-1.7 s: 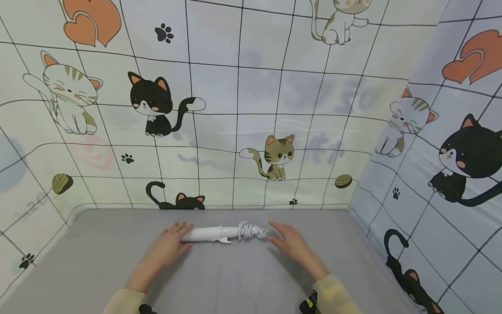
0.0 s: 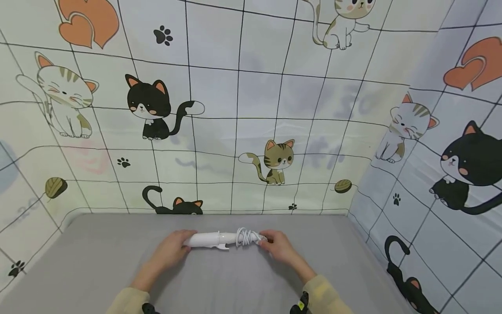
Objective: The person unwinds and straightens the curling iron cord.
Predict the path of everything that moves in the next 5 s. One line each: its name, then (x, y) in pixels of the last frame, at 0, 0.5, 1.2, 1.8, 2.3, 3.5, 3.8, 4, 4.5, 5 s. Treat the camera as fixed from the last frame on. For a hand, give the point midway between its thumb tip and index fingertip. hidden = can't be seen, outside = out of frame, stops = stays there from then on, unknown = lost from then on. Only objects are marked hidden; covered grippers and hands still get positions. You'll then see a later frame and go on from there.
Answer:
white curling iron with cord: (219, 239) (224, 240) (222, 236) (222, 238) (219, 238) (218, 244) (216, 244) (214, 242) (207, 241) (207, 241)
left hand: (195, 241) (199, 242) (199, 239) (201, 242) (198, 243) (195, 248) (193, 248) (192, 247) (183, 245) (182, 246)
right hand: (262, 239) (269, 240) (277, 233) (277, 234) (274, 234) (266, 232) (271, 236) (277, 238) (293, 242) (298, 246)

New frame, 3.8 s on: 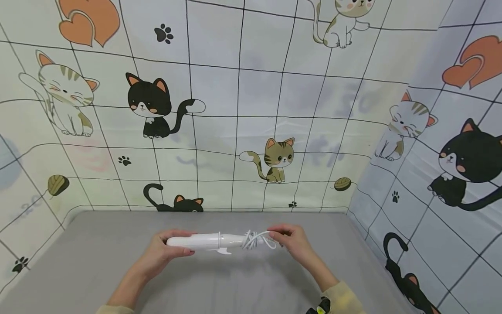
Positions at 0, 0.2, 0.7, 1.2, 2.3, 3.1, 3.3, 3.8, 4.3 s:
white curling iron with cord: (217, 241) (215, 239) (208, 238) (207, 238) (204, 241) (201, 238) stops
left hand: (194, 245) (193, 244) (184, 243) (183, 243) (179, 246) stops
right hand: (271, 233) (277, 235) (293, 239) (298, 243) (271, 252) (290, 256) (294, 252) (296, 240) (278, 229)

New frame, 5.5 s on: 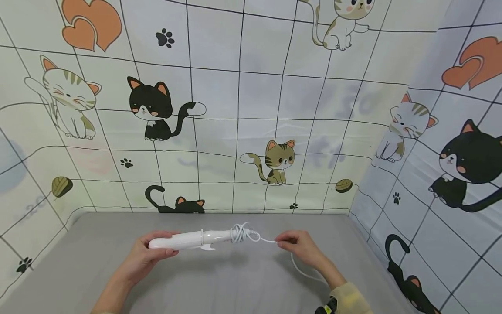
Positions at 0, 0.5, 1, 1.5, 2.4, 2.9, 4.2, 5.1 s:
right hand: (280, 243) (291, 238) (301, 239) (297, 241) (268, 236) (268, 243) (292, 227) (285, 224)

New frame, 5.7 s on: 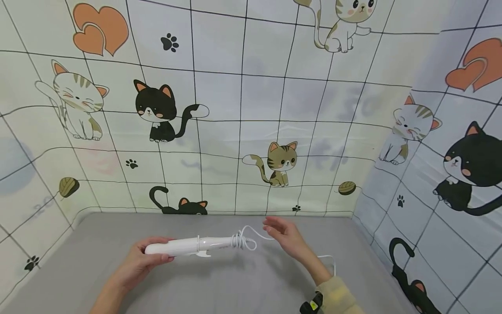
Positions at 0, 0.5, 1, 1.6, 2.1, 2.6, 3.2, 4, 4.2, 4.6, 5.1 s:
white curling iron with cord: (196, 244) (196, 244) (196, 243) (187, 239) (190, 241) (192, 242) (190, 241) (184, 241) stops
left hand: (172, 251) (171, 250) (171, 249) (161, 248) (162, 249) (166, 248) (162, 247) (156, 248) stops
right hand: (269, 224) (264, 233) (272, 240) (298, 236) (296, 230) (274, 229) (268, 250) (285, 238) (288, 236) (286, 238) (274, 229)

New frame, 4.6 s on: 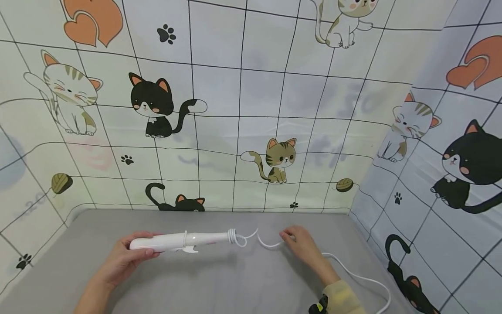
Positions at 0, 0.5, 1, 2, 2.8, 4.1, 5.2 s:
white curling iron with cord: (184, 240) (183, 242) (185, 244) (179, 242) (172, 243) (163, 236) (160, 241)
left hand: (155, 246) (155, 245) (155, 249) (149, 247) (143, 249) (133, 246) (130, 247)
right hand: (284, 235) (272, 226) (253, 227) (253, 242) (266, 230) (281, 229) (260, 224)

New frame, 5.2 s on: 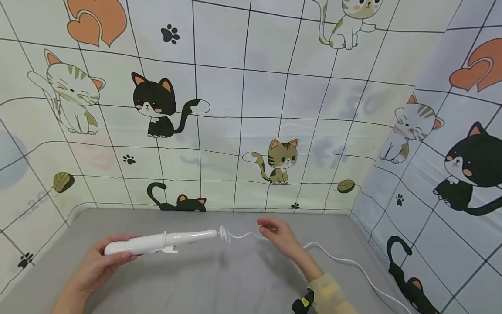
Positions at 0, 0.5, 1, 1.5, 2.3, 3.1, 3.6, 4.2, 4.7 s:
white curling iron with cord: (162, 241) (165, 243) (165, 242) (157, 241) (147, 237) (136, 237) (135, 236) (140, 238) (141, 241)
left hand: (132, 247) (134, 249) (134, 248) (125, 248) (113, 246) (102, 246) (101, 247) (104, 246) (104, 249)
right hand: (262, 225) (249, 230) (245, 241) (254, 233) (263, 222) (276, 216) (270, 223) (250, 228) (232, 243)

